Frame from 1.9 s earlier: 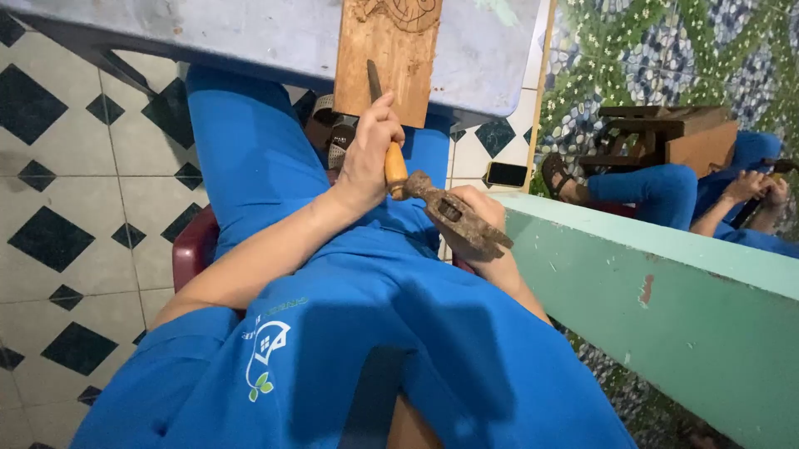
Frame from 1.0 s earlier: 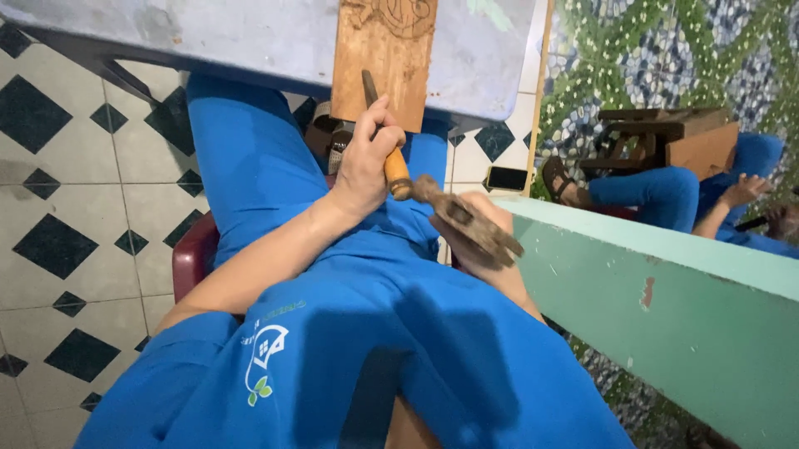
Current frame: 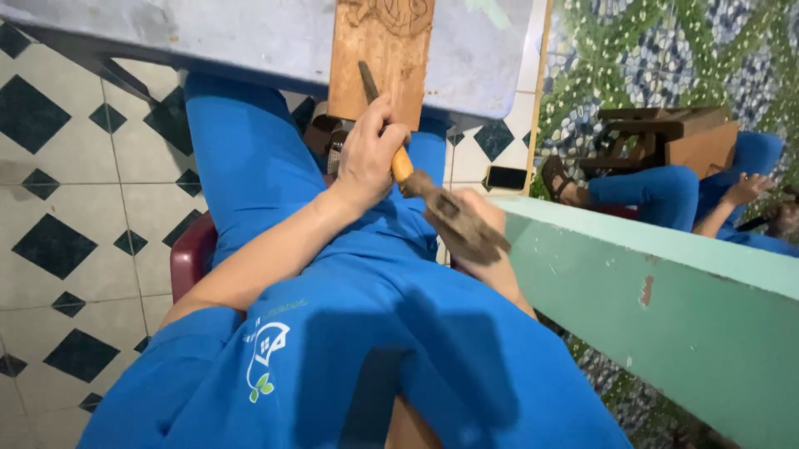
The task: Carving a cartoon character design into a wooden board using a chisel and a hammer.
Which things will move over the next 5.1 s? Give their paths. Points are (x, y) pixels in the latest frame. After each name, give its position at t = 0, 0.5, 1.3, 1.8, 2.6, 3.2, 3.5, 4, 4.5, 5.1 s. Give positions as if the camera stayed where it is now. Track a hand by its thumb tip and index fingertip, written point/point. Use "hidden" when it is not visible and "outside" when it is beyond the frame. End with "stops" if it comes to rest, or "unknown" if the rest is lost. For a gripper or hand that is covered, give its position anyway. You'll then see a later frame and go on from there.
chisel with orange wooden handle: (387, 127) (383, 130) (385, 120) (385, 120) (382, 115) (374, 108) (372, 110) (364, 112) (370, 115) (380, 132)
rusty claw hammer: (458, 218) (455, 215) (454, 224) (455, 230) (450, 210) (445, 201) (437, 205) (431, 211) (441, 200) (459, 225)
left hand: (406, 129)/(403, 137) (407, 132)/(402, 142) (399, 125)/(397, 129) (400, 125)/(398, 127) (394, 118)/(394, 123) (390, 113)/(388, 121) (385, 110)/(385, 124) (385, 107)/(374, 123) (383, 103)/(384, 124) (403, 136)/(396, 138)
right hand: (425, 205)/(444, 205) (420, 208)/(431, 209) (439, 208)/(449, 222) (438, 208)/(453, 225) (420, 203)/(433, 195) (419, 197)/(430, 194) (413, 198)/(423, 197) (411, 196)/(422, 191) (402, 172)/(425, 188) (437, 211)/(435, 206)

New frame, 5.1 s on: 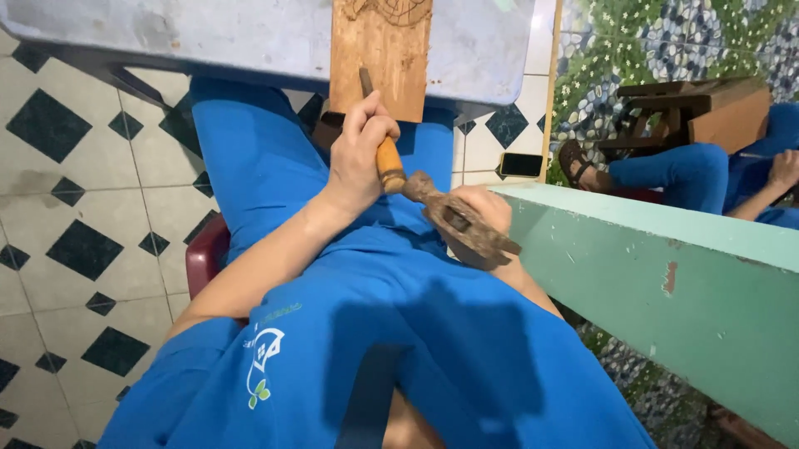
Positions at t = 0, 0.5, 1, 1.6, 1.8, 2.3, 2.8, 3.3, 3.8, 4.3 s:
chisel with orange wooden handle: (380, 130) (379, 133) (383, 130) (386, 129) (389, 127) (394, 118) (382, 117) (383, 114) (378, 122) (382, 128)
rusty claw hammer: (462, 220) (457, 229) (461, 238) (458, 224) (471, 232) (473, 224) (460, 220) (457, 228) (457, 216) (482, 222)
right hand: (438, 207)/(438, 201) (433, 217)/(447, 202) (484, 196)/(488, 208) (436, 209)/(440, 211) (443, 217)/(446, 209) (439, 207)/(462, 227) (424, 202)/(440, 204) (439, 206)/(445, 218) (423, 206)/(432, 203) (439, 210)/(464, 212)

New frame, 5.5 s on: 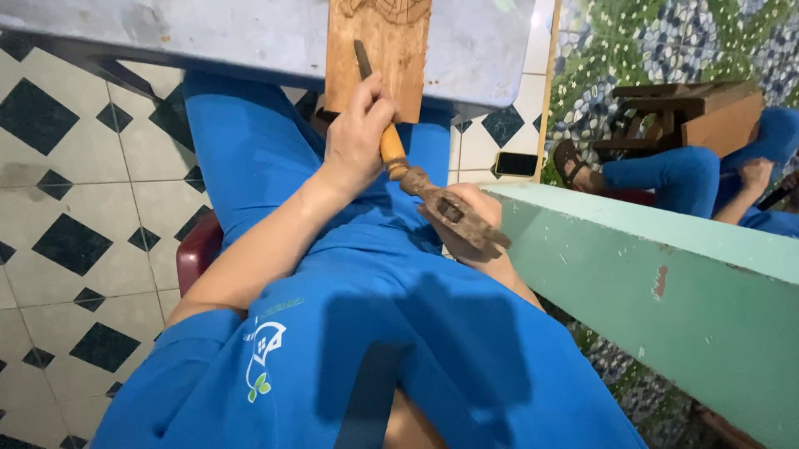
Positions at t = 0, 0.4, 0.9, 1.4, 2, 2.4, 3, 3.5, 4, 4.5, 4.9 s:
chisel with orange wooden handle: (380, 109) (380, 117) (381, 113) (384, 130) (387, 118) (388, 119) (399, 120) (398, 112) (382, 112) (381, 123) (378, 119)
rusty claw hammer: (454, 215) (462, 217) (451, 212) (475, 217) (469, 220) (480, 209) (457, 217) (484, 204) (457, 200) (469, 210) (460, 209)
left hand: (391, 121)/(388, 122) (394, 121)/(395, 122) (397, 114)/(394, 122) (403, 130)/(399, 137) (395, 119)/(393, 129) (399, 116)/(399, 135) (408, 106)/(408, 124) (390, 108)/(404, 120) (383, 113)/(390, 125) (399, 115)/(397, 129) (398, 116)/(394, 129)
right hand: (415, 206)/(434, 221) (423, 204)/(446, 223) (418, 206)/(430, 192) (433, 196)/(445, 202) (433, 194)/(448, 209) (443, 201)/(451, 213) (440, 209)/(454, 205) (447, 196)/(458, 188) (423, 201)/(444, 213) (433, 195)/(459, 221) (436, 205)/(452, 214)

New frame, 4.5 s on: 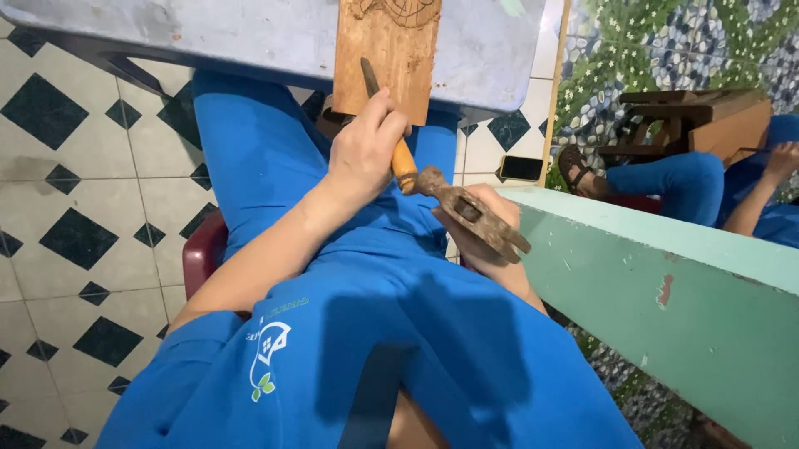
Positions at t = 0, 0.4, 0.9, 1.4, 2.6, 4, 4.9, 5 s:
chisel with orange wooden handle: (387, 125) (384, 121) (385, 121) (385, 112) (384, 121) (403, 113) (400, 120) (403, 120)
rusty claw hammer: (472, 213) (463, 212) (470, 220) (452, 215) (459, 218) (488, 205) (498, 200) (504, 212)
left hand: (405, 118)/(402, 132) (403, 118)/(399, 132) (393, 123)/(396, 129) (392, 114)/(392, 120) (406, 119)/(400, 129) (388, 108)/(405, 125) (411, 106)/(408, 127) (411, 105)/(409, 128)
right hand: (437, 198)/(461, 224) (439, 207)/(454, 217) (431, 211)/(450, 225) (431, 198)/(449, 210) (427, 205)/(449, 215) (454, 198)/(461, 202) (463, 196)/(474, 194) (462, 193)/(472, 194)

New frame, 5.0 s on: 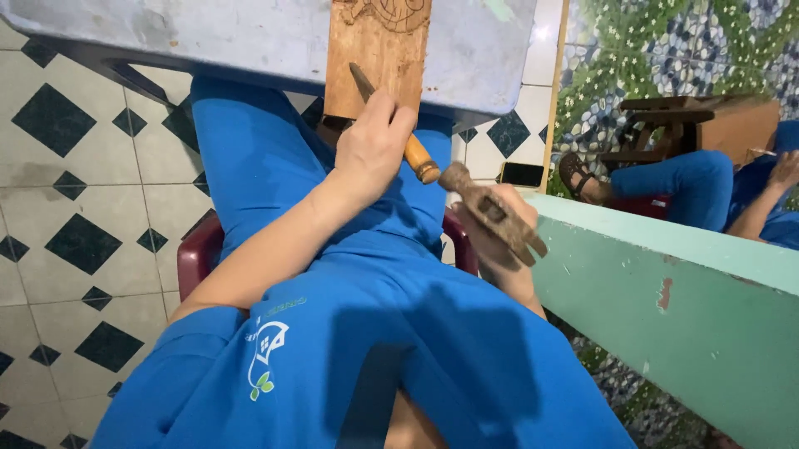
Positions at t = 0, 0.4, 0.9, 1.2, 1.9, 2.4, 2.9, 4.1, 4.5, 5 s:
chisel with orange wooden handle: (392, 122) (386, 117) (376, 126) (367, 127) (374, 115) (374, 126) (359, 124) (371, 113) (368, 112) (369, 96)
rusty claw hammer: (494, 213) (476, 201) (457, 202) (448, 203) (444, 215) (485, 206) (477, 214) (442, 213) (433, 209) (428, 200)
left hand: (400, 108)/(398, 130) (400, 109)/(398, 128) (393, 124)/(388, 138) (384, 130)/(381, 144) (382, 116)/(384, 122) (389, 127)/(385, 135) (375, 124)/(374, 128) (387, 117)/(384, 123) (385, 117)/(382, 121) (384, 107)/(382, 110)
right hand: (454, 195)/(463, 195) (473, 175)/(489, 168) (427, 197)/(443, 203) (427, 207)/(440, 213) (427, 206)/(445, 223) (450, 204)/(464, 195) (438, 206)/(449, 198) (413, 203)/(427, 209) (405, 205)/(419, 202) (402, 196)/(413, 193)

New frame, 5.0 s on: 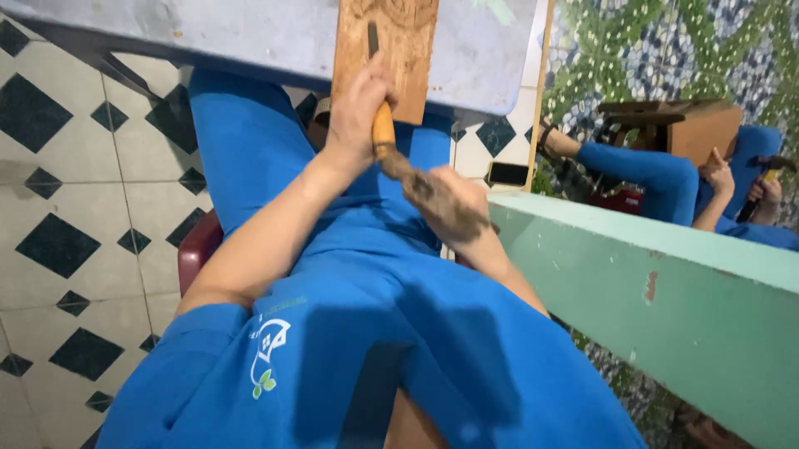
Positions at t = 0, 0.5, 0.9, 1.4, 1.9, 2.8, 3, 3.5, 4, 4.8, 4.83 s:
chisel with orange wooden handle: (380, 92) (371, 101) (376, 98) (377, 104) (376, 101) (372, 107) (368, 110) (362, 100) stops
rusty claw hammer: (434, 196) (444, 206) (437, 193) (446, 200) (432, 209) (447, 195) (454, 198) (439, 201) (416, 208) (406, 206) (407, 203)
left hand: (394, 103)/(392, 106) (383, 102)/(388, 108) (387, 98)/(390, 103) (386, 102)/(389, 113) (388, 100)/(388, 111) (385, 110)/(386, 119) (381, 109)/(380, 117) (376, 99)/(375, 104) (378, 95)/(377, 107) (377, 103)/(376, 109) (377, 103)/(376, 109)
right hand: (409, 192)/(419, 189) (411, 205)/(425, 200) (411, 187)/(426, 191) (411, 196)/(424, 192) (408, 189)/(422, 206) (413, 197)/(429, 196) (416, 199)/(430, 190) (408, 197)/(422, 192) (397, 195)/(415, 207) (397, 196)/(401, 191) (398, 194)/(401, 189)

